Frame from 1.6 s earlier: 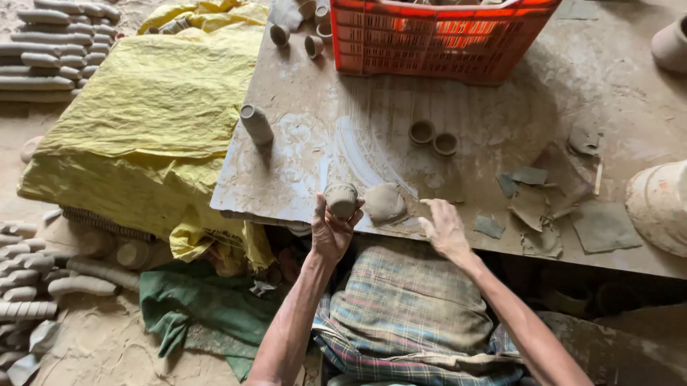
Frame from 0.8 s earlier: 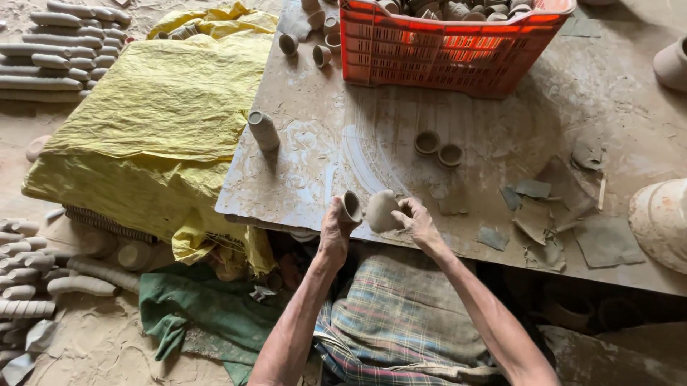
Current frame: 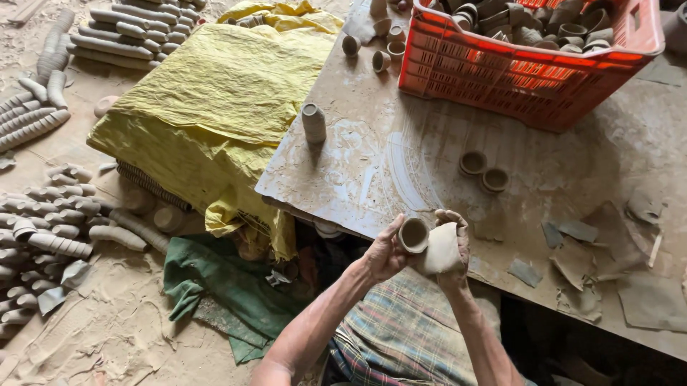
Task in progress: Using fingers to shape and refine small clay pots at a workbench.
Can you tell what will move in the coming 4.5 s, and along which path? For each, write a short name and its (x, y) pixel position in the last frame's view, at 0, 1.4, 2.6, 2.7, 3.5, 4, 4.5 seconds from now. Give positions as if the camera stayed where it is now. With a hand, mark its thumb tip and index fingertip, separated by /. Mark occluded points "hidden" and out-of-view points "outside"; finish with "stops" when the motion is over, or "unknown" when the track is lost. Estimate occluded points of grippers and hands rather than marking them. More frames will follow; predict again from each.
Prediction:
small ribbed clay cup: (412, 235) (400, 232) (412, 252) (422, 262) (449, 273) (446, 277) (443, 267)
clay-coated smoothing pad: (441, 249) (459, 273) (448, 278) (445, 277) (459, 287) stops
left hand: (398, 215)/(421, 225) (390, 211)/(415, 221) (410, 232)/(421, 242) (429, 252)/(429, 246) (428, 251)/(431, 244) (435, 263)/(441, 259) (439, 270)/(445, 250)
right hand: (447, 232)/(449, 214) (477, 238)/(464, 246) (457, 244)/(447, 250) (448, 243)/(443, 250) (462, 249)/(458, 254) (473, 254)/(461, 261) (462, 248)/(451, 253)

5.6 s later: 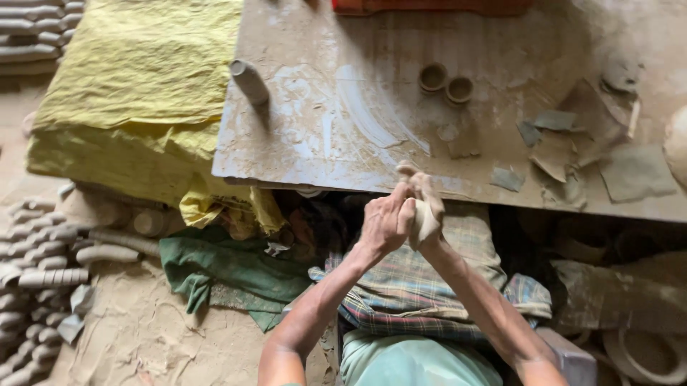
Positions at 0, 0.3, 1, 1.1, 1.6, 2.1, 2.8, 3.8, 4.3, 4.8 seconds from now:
clay-coated smoothing pad: (424, 222) (408, 247) (441, 202) (440, 198) (431, 211) (436, 199) (446, 194) (440, 220) (457, 214) (425, 262)
left hand: (413, 202)/(407, 198) (416, 223)/(419, 201) (423, 202)/(422, 191) (419, 200)/(423, 192) (418, 191)/(426, 191) (423, 199)/(426, 186) (433, 207)/(435, 195) (429, 198)/(435, 195) (435, 222)/(434, 209) (441, 225)/(449, 212)
right hand: (429, 178)/(405, 173) (396, 252)/(389, 226) (413, 186)/(407, 186) (433, 165)/(407, 166) (449, 168)/(426, 159) (425, 158)/(408, 170) (435, 172)/(403, 181) (454, 190)/(431, 192) (432, 185)/(410, 188) (427, 216)/(414, 198)

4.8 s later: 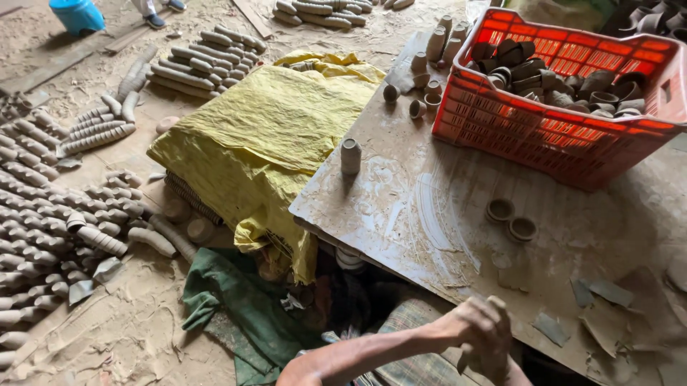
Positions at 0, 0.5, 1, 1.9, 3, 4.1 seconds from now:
small ribbed clay cup: (394, 239) outside hidden hidden hidden hidden
clay-coated smoothing pad: (468, 355) (492, 334) (480, 331) (488, 323) (484, 325) (469, 353)
left hand: (482, 338)/(493, 330) (478, 336)/(482, 329) (476, 308)/(487, 313) (479, 304)/(483, 301) (479, 300)/(483, 305) (482, 316)/(485, 324)
right hand: (486, 312)/(476, 293) (478, 313)/(467, 305) (477, 315)/(472, 299) (495, 287)/(467, 279) (520, 291)/(497, 271) (478, 323)/(475, 299)

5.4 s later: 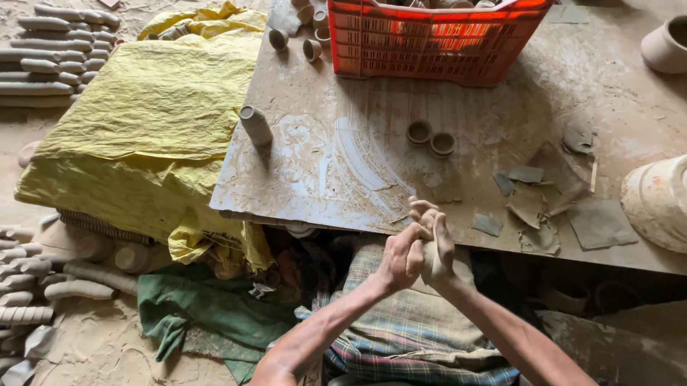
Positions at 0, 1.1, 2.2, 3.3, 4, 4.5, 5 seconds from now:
small ribbed clay cup: hidden (404, 233) (403, 223) (411, 228) (422, 237) stops
clay-coated smoothing pad: (430, 257) (448, 247) (453, 242) (435, 233) (436, 235) (443, 238) (447, 239)
left hand: (417, 242)/(425, 239) (401, 218)/(406, 218) (388, 207)/(406, 220) (412, 219)/(419, 213) (431, 239)/(423, 220) (435, 245)/(428, 223) (433, 244)/(431, 220)
right hand: (448, 215)/(420, 208) (455, 207)/(441, 222) (467, 201)/(454, 218) (453, 232)/(429, 204) (451, 227)/(433, 208) (455, 227)/(436, 209) (451, 220)/(431, 211)

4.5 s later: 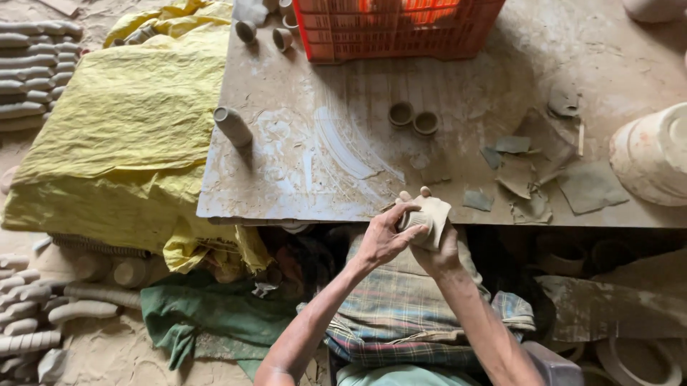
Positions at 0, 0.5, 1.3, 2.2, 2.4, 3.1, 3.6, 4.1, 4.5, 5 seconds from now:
small ribbed clay cup: (416, 224) (417, 220) (411, 222) (427, 225) (426, 224) (428, 225) (428, 229) (437, 234) (449, 237) (441, 240)
clay-coated smoothing pad: (433, 220) (437, 221) (437, 228) (444, 225) (443, 221) (442, 229) (441, 225) (447, 224) (467, 231) (455, 233)
left hand: (425, 229)/(416, 207) (422, 228)/(419, 204) (412, 219)/(415, 206) (432, 239)/(429, 207) (430, 233)/(426, 203) (426, 230)/(426, 211) (432, 235)/(431, 217) (439, 259)/(437, 218) (430, 236)/(439, 236) (449, 263)/(437, 219)
right hand: (444, 208)/(424, 191) (439, 201)/(419, 194) (446, 195)/(430, 204) (457, 205)/(442, 187) (454, 208)/(432, 191) (449, 213)/(433, 195) (445, 220)/(433, 197) (445, 233)/(435, 207) (459, 232)/(460, 206) (454, 249)/(447, 216)

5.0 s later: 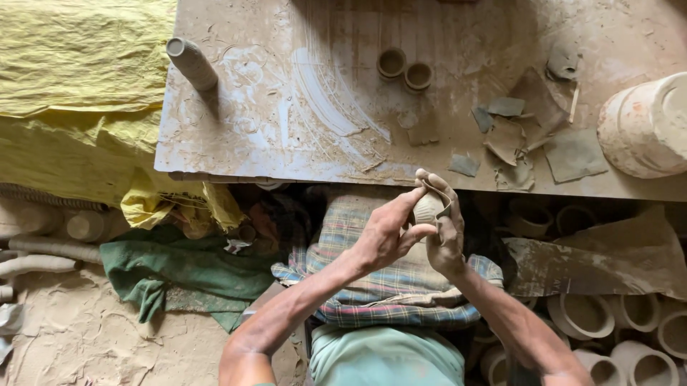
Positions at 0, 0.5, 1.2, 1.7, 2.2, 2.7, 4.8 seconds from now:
clay-coated smoothing pad: (442, 200) (448, 213) (444, 205) (449, 214) (437, 216) (442, 199) hidden
left hand: (434, 233)/(424, 185) (427, 217)/(422, 199) (422, 229)/(435, 198) (440, 244)/(428, 198) (416, 227)/(436, 199) (427, 228)/(424, 185) (251, 229)/(242, 224)
right hand: (441, 218)/(435, 181) (451, 208)/(442, 186) (448, 206)/(436, 182) (452, 227)/(439, 191) (446, 202)/(425, 178) (459, 200)/(435, 175) unknown

